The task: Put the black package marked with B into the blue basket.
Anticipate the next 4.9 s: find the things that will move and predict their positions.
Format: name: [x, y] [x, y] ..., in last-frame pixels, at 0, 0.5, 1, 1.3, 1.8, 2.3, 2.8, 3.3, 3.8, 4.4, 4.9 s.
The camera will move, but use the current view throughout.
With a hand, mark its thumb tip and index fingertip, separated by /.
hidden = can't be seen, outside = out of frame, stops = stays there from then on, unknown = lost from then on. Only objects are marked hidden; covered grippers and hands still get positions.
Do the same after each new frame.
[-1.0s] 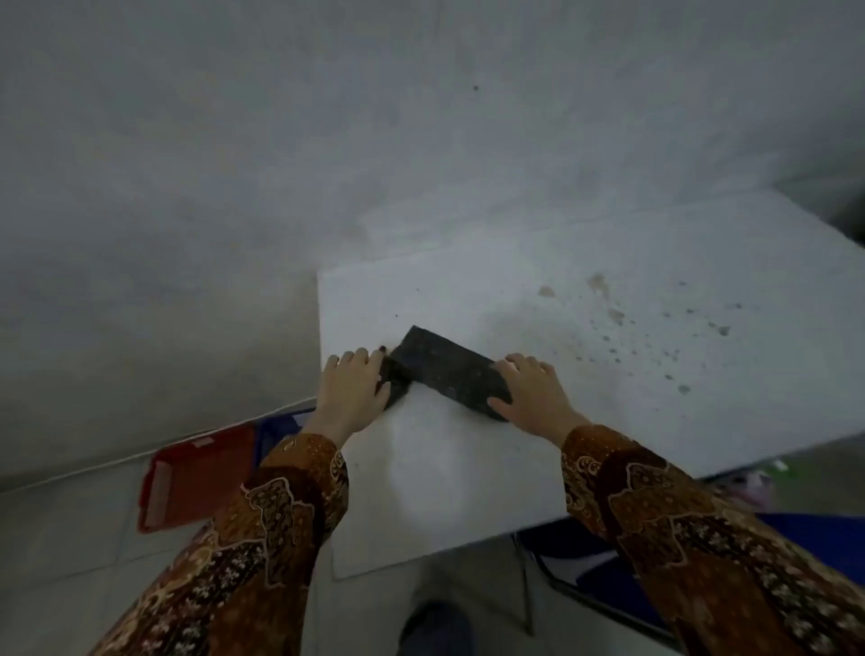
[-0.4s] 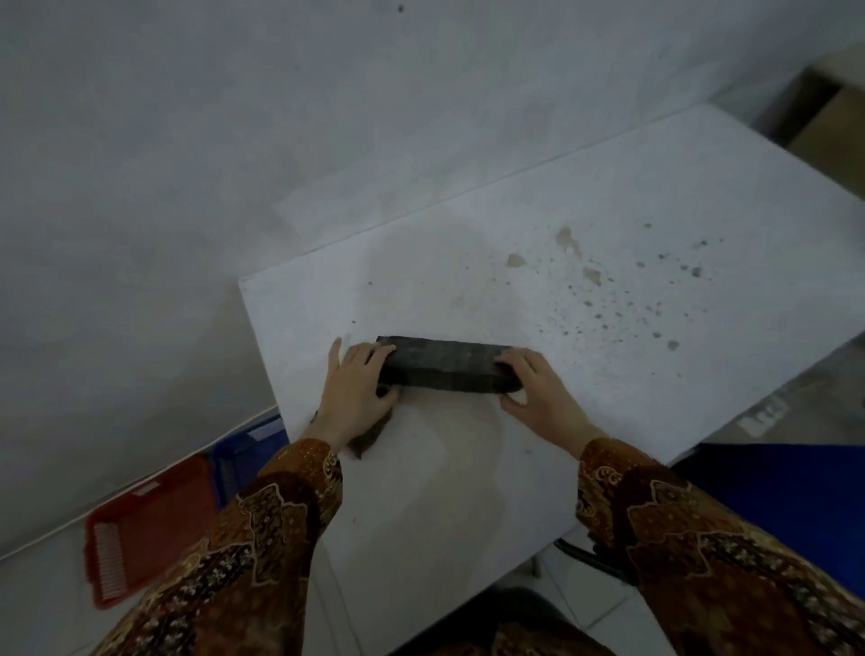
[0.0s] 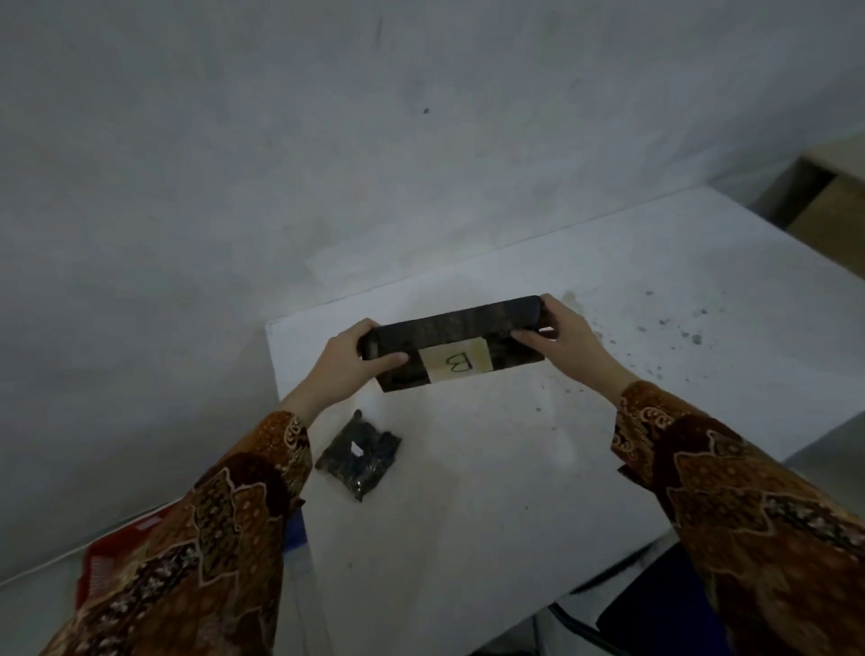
long black package marked B: [454, 344] [450, 359] [424, 343] [423, 326] [414, 358] [419, 370] [224, 484] [111, 576] [250, 530] [280, 507] [272, 511]
left hand: [406, 353]/[391, 340] [401, 357]/[387, 342] [403, 306]/[396, 277] [417, 346]/[393, 324] [409, 368]/[410, 338] [383, 402]/[336, 371] [170, 530]/[120, 504] [56, 614]/[21, 596] [226, 550]/[206, 544] [260, 524]/[244, 511] [185, 560]/[184, 549]
right hand: [513, 329]/[517, 313] [506, 342]/[507, 319] [427, 350]/[426, 320] [428, 332]/[428, 312] [446, 331]/[437, 287] [461, 349]/[480, 322] [273, 453]/[312, 406] [155, 562]/[204, 514] [272, 522]/[286, 499] [301, 506]/[314, 480] [255, 532]/[263, 517]

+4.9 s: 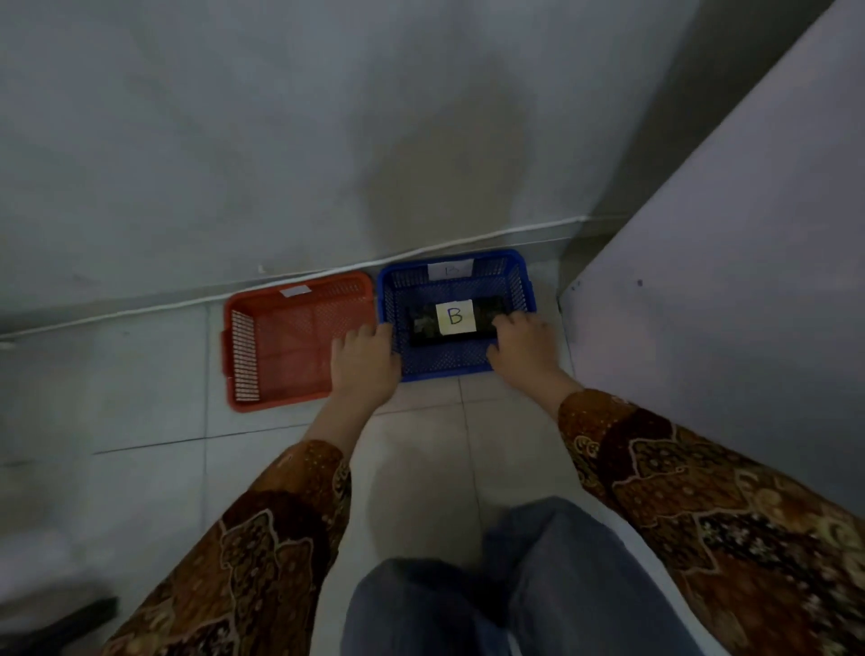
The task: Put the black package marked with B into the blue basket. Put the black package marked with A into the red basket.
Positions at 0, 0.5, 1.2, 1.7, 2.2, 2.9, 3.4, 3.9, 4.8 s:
small black package marked A: outside outside outside hidden hidden hidden hidden [139, 353] [312, 340]
left hand: [392, 353]/[384, 337] [629, 477]/[535, 332] outside unknown
right hand: [494, 343]/[500, 324] outside outside unknown

